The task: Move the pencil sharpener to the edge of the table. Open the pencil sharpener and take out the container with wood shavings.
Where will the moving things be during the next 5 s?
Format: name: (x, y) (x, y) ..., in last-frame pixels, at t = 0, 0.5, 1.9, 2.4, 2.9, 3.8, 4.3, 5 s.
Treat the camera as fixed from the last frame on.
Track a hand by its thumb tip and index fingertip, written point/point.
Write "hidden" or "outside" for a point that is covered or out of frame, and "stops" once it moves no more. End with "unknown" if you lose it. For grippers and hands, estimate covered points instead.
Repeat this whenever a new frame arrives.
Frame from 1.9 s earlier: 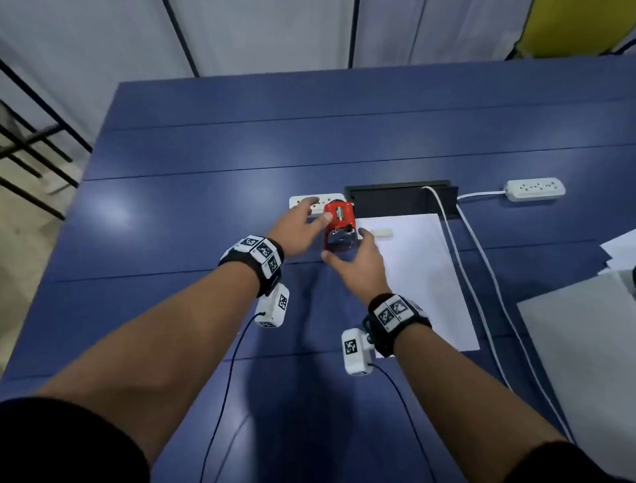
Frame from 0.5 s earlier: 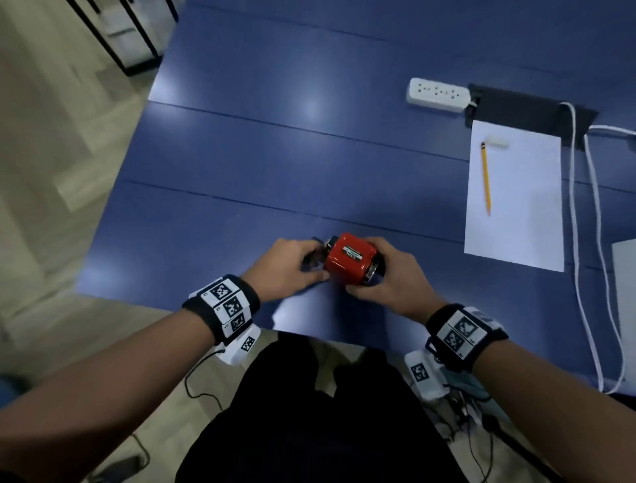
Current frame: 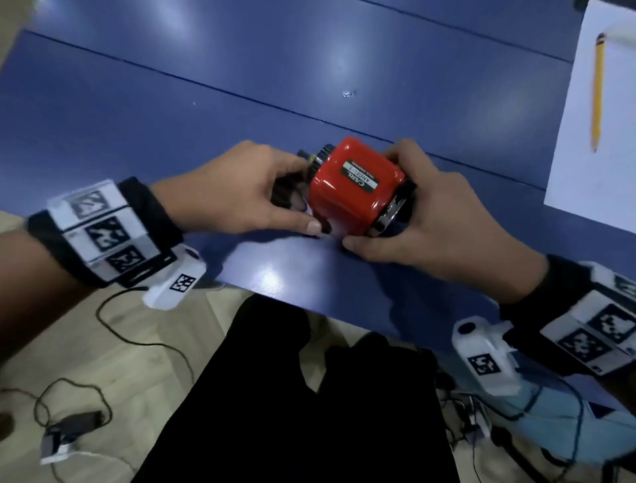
red pencil sharpener: (356, 187) (356, 186) (318, 229) (327, 228) (317, 239) (319, 232) (323, 230) (324, 230)
left hand: (325, 223)/(317, 194) (334, 238)/(315, 200) (301, 277)/(294, 235) (300, 273)/(296, 239) (259, 265)/(237, 221) (276, 256)/(349, 205) (275, 248)/(350, 200) (278, 250)/(353, 199)
right hand: (349, 245)/(377, 180) (349, 252)/(376, 189) (301, 294)/(336, 216) (323, 288)/(332, 218) (312, 298)/(337, 214) (305, 267)/(355, 241) (308, 271)/(361, 243) (307, 284)/(371, 244)

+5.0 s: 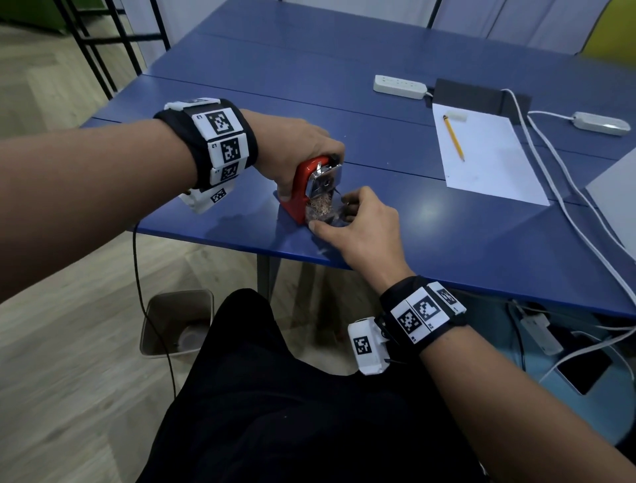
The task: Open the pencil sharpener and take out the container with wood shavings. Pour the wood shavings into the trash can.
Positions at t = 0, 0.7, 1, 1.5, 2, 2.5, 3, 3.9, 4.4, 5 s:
red pencil sharpener: (313, 187) (313, 187) (313, 186) (322, 173) (322, 165) (322, 165) (322, 165) (322, 165) (322, 165) hidden
clear plastic shavings container: (324, 207) (325, 205) (332, 215) (345, 221) (337, 230) (281, 235) (209, 263) (190, 285) (169, 295) (176, 306)
left hand: (283, 203)/(329, 165) (281, 202)/(327, 164) (283, 202)/(328, 163) (305, 196)/(330, 146) (315, 229)/(314, 163) (275, 269)/(278, 213) (204, 296)/(199, 240) (186, 320)/(181, 266) (161, 319)/(161, 280) (137, 311)/(143, 285)
right hand: (307, 220)/(345, 198) (307, 209)/(336, 193) (316, 221)/(350, 202) (331, 229)/(363, 205) (327, 242)/(350, 213) (278, 260)/(289, 212) (224, 292)/(231, 240) (209, 292)/(210, 261) (185, 286)/(181, 295) (187, 299)/(183, 305)

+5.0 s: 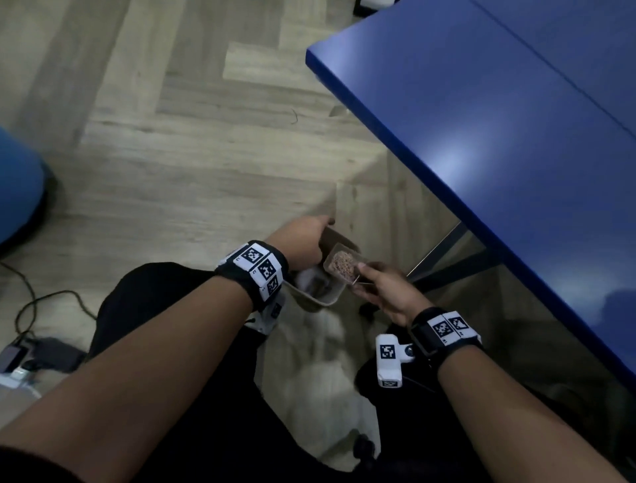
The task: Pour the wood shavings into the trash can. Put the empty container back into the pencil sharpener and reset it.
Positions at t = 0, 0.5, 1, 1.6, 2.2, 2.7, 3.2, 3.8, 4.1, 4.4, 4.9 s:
clear plastic shavings container: (344, 264) (333, 261) (333, 261) (331, 258) (329, 262) (328, 261) (327, 263) (340, 252) (351, 256) (384, 286) (529, 422)
left hand: (318, 253)/(332, 223) (298, 219)/(309, 201) (301, 218)/(312, 201) (306, 217)/(313, 201) (305, 217)/(314, 202) (308, 217)/(315, 202) (310, 219)/(317, 206) (308, 236)/(319, 223) (328, 281)/(346, 226) (365, 309)/(382, 269) (497, 453)/(522, 385)
right hand: (359, 265)/(351, 268) (332, 268)/(343, 264) (331, 270)/(343, 260) (331, 273)/(339, 259) (332, 277)/(337, 262) (334, 277)/(337, 263) (333, 278)/(335, 263) (342, 259)/(351, 245) (364, 252)/(368, 239) (396, 279)/(387, 275) (533, 472)/(546, 377)

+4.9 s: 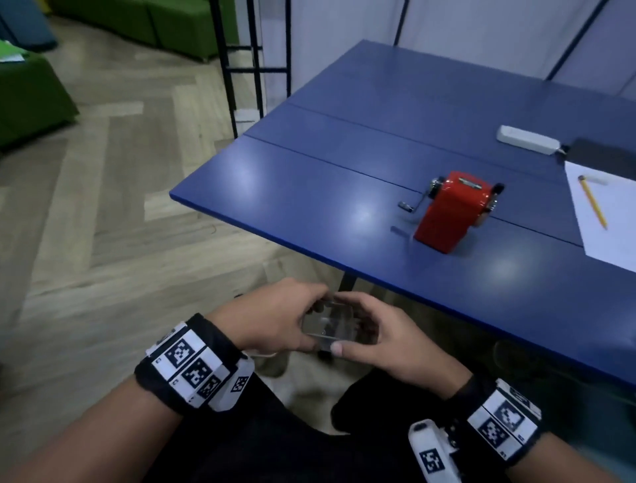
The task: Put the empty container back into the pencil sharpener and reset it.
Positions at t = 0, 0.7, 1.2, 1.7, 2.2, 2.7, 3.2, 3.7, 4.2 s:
red pencil sharpener: (455, 210) (441, 210) (433, 213) (435, 223) (435, 223) (437, 223) stops
clear plastic shavings container: (331, 323) (526, 365) (522, 329) (503, 306) (483, 272) (480, 264) (474, 256) (473, 266) (467, 264)
left hand: (321, 346)/(328, 309) (473, 247)/(483, 181) (452, 235)/(474, 192) (432, 232)/(490, 215) (429, 235)/(487, 217) (429, 236)/(485, 216) (430, 237)/(486, 218) (440, 225)/(496, 208) (441, 226)/(489, 214)
right hand: (332, 343)/(333, 297) (534, 397)/(535, 343) (523, 357)/(533, 316) (489, 326)/(521, 306) (461, 285)/(503, 281) (456, 277)/(501, 273) (449, 263)/(491, 258) (463, 291)/(492, 264) (480, 273)/(487, 265)

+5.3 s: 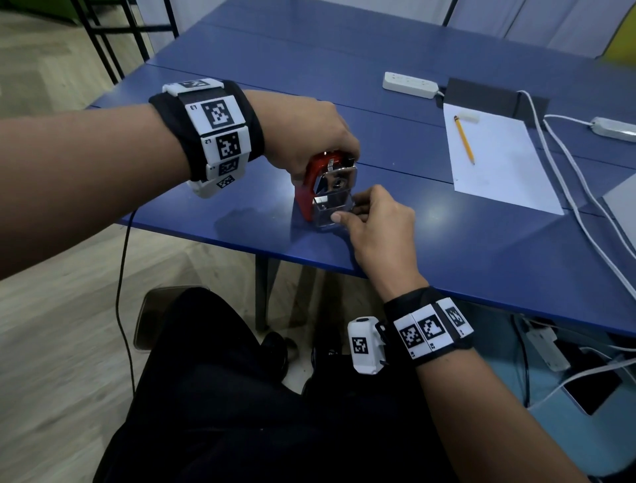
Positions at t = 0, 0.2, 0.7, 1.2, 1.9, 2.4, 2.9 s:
red pencil sharpener: (326, 185) (326, 184) (325, 183) (330, 186) (350, 181) (387, 171) (436, 105)
clear plastic shavings container: (332, 210) (330, 207) (330, 203) (337, 206) (347, 211) (378, 200) (424, 126)
left hand: (298, 182)/(345, 161) (300, 180)/(345, 161) (297, 179)/(345, 158) (338, 205)/(354, 136) (332, 221)/(336, 167) (363, 201)/(368, 159) (384, 174)/(382, 133)
right hand: (338, 211)/(355, 203) (332, 207)/(352, 201) (330, 202)/(353, 198) (325, 225)/(351, 177) (341, 224)/(371, 183) (371, 206)/(401, 157) (421, 130)/(448, 97)

